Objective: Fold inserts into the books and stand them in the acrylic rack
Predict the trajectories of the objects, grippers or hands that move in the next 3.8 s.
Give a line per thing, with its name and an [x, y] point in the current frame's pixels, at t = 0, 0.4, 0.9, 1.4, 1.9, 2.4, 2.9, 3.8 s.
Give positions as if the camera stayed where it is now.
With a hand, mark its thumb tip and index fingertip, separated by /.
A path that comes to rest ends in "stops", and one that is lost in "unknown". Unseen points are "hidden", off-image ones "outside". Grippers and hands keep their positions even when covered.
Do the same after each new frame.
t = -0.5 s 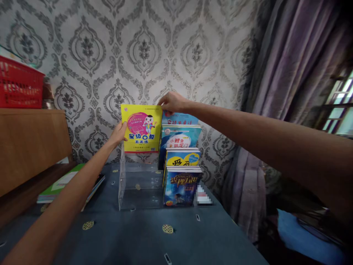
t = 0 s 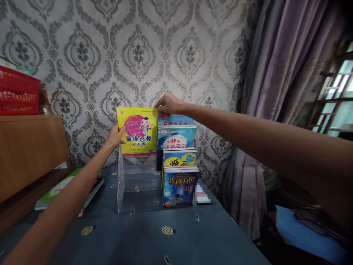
green book with white text panel: [63, 188] [63, 188] [63, 188] [63, 188] [63, 188] [63, 188] [78, 186] [76, 197]
left hand: [127, 126]/[126, 126] [127, 126]/[126, 127] [125, 122]/[125, 127] [125, 120]/[123, 122] [120, 120]/[118, 121] [102, 184]/[102, 178] [90, 193]/[85, 183] [76, 211]/[79, 199]
right hand: [160, 110]/[153, 110] [160, 109]/[157, 109] [162, 108]/[161, 113] [162, 104]/[159, 105] [151, 108]/[148, 103] [139, 251]/[131, 250] [140, 254]/[131, 253] [139, 253]/[130, 256]

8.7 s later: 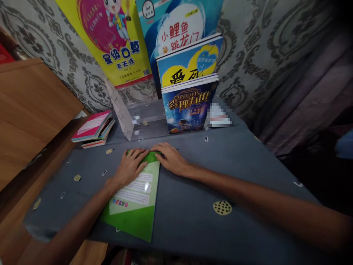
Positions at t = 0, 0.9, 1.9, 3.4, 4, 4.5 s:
green book with white text panel: [136, 191] [154, 184] [164, 179] [160, 180] [161, 180] [152, 178]
left hand: [146, 162]/[149, 151] [142, 153]/[147, 149] [143, 157]/[148, 154] [177, 152]/[172, 150] [186, 157]/[174, 148] [181, 158]/[175, 156]
right hand: [156, 154]/[148, 152] [173, 156]/[165, 152] [150, 155]/[137, 147] [186, 143]/[175, 135] [189, 141]/[177, 133] [190, 144]/[178, 136]

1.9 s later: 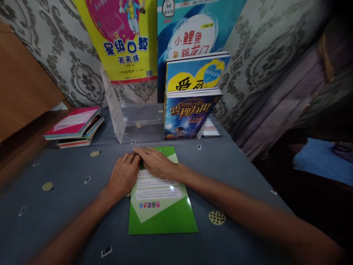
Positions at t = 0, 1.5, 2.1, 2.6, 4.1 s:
green book with white text panel: [159, 187] [155, 189] [156, 189] [148, 187] [143, 178]
left hand: [137, 163]/[142, 159] [174, 159]/[168, 156] [182, 164]/[170, 154] [178, 166]/[171, 163] [172, 175]/[166, 173]
right hand: [145, 160]/[131, 151] [183, 151]/[173, 141] [185, 149]/[175, 139] [187, 152]/[176, 143] [183, 159]/[173, 156]

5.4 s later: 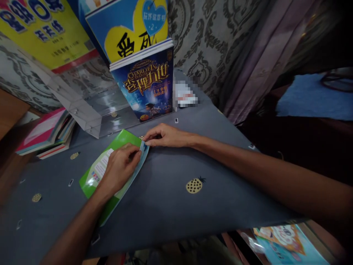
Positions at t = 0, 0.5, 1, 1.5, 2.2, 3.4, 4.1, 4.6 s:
green book with white text panel: [113, 171] [112, 172] [112, 172] [112, 172] [112, 172] [112, 172] [113, 172] [132, 172]
left hand: [141, 152]/[141, 159] [141, 152]/[141, 159] [141, 152]/[141, 161] [141, 153]/[141, 161] [141, 153]/[142, 161] [141, 153]/[142, 160] [142, 152]/[143, 152] [146, 148]/[147, 140]
right hand: [145, 144]/[142, 144] [147, 145]/[141, 145] [148, 145]/[142, 146] [146, 145]/[142, 145] [147, 145]/[142, 146] [144, 145]/[144, 147] [149, 146]/[144, 147] [155, 131]/[150, 131]

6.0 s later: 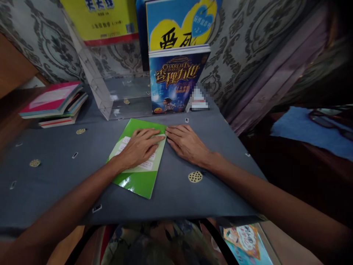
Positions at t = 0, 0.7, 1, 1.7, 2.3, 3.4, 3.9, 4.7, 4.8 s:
green book with white text panel: [140, 155] [140, 155] [140, 153] [139, 144] stops
left hand: [157, 145]/[165, 139] [157, 144]/[164, 138] [156, 140]/[162, 132] [153, 129]/[155, 121] [155, 133]/[157, 128] [150, 171]/[159, 163] [152, 169]/[156, 165] [151, 171]/[157, 165] [153, 173]/[156, 165]
right hand: [167, 140]/[160, 135] [163, 167]/[153, 160] [162, 169]/[154, 162] [164, 153]/[155, 148] [168, 179]/[157, 172] [170, 166]/[163, 169] [169, 168]/[162, 168] [168, 169]/[163, 169] [168, 170]/[164, 172]

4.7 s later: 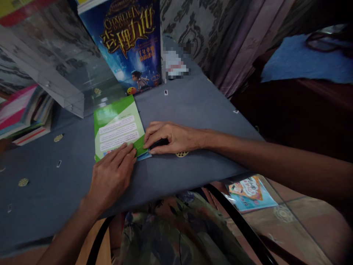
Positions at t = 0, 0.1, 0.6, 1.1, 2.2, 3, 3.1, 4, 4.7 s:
left hand: [133, 159]/[140, 151] [136, 160]/[139, 151] [135, 160]/[140, 152] [133, 159]/[139, 152] [139, 167]/[148, 152] [127, 180]/[131, 165] [119, 182]/[124, 168] [102, 186]/[108, 174] [103, 185]/[107, 172]
right hand: [149, 152]/[145, 154] [150, 153]/[147, 156] [151, 150]/[146, 155] [151, 151]/[143, 155] [159, 158]/[150, 159] [153, 163]/[141, 163] [153, 162]/[140, 163] [119, 201]/[101, 182] [146, 190]/[123, 167]

